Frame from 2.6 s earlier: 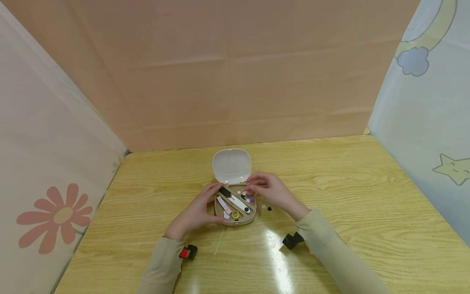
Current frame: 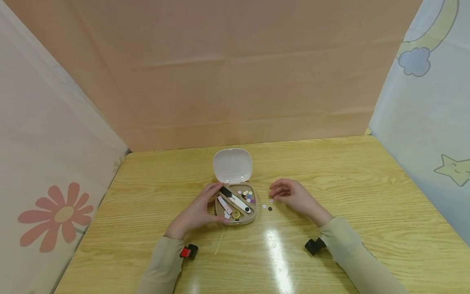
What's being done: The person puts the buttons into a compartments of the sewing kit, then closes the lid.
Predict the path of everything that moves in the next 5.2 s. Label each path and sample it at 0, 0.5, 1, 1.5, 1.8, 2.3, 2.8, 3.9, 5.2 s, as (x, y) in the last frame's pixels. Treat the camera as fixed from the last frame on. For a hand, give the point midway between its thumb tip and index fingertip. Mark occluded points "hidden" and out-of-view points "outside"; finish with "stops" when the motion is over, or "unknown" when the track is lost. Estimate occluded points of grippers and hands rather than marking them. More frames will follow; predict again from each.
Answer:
pink button: (271, 201) (271, 201) (272, 201) (272, 201) (272, 201) (273, 200) (273, 199) (268, 196) (251, 189)
right hand: (277, 196) (276, 197) (275, 198) (274, 199) (274, 199) (274, 196) (275, 196) (271, 191) (253, 187)

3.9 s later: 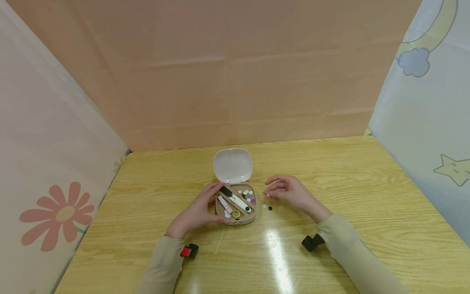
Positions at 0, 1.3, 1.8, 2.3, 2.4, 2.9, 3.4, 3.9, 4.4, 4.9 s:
pink button: (268, 195) (251, 188) (247, 188) (243, 190) stops
right hand: (271, 191) (254, 186) (251, 186) (249, 185) (249, 186) (250, 187) (255, 186) (265, 186) (271, 188) (274, 194)

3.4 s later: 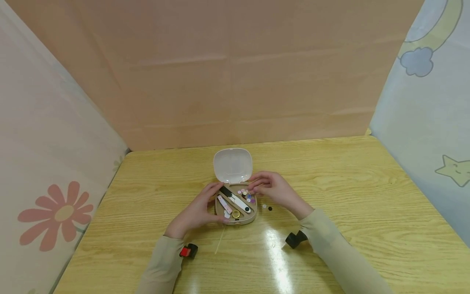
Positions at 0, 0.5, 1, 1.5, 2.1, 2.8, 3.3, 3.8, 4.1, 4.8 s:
right hand: (255, 186) (265, 186) (271, 188) (274, 194) (274, 201) (273, 204) stops

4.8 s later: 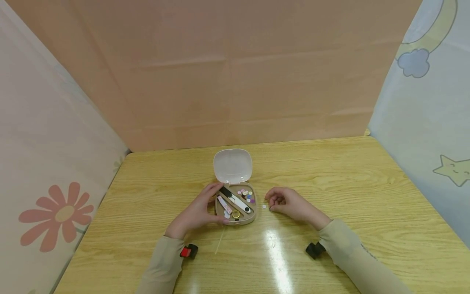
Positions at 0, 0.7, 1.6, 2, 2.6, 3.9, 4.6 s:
black button: (270, 207) (273, 205) (272, 199) (267, 193) (253, 192) (246, 196) (248, 200)
right hand: (272, 207) (274, 205) (277, 195) (271, 189) (257, 189) (249, 192) (251, 191)

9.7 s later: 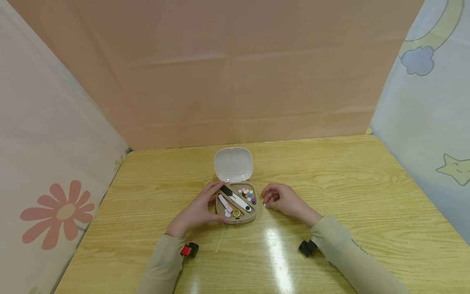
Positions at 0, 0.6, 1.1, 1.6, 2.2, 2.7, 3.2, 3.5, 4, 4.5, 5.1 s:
white button: (265, 205) (265, 205) (267, 205) (269, 202) (268, 198) (261, 193) (254, 188) (252, 188) (250, 188) stops
right hand: (268, 204) (269, 204) (270, 204) (272, 202) (272, 196) (265, 190) (259, 184) stops

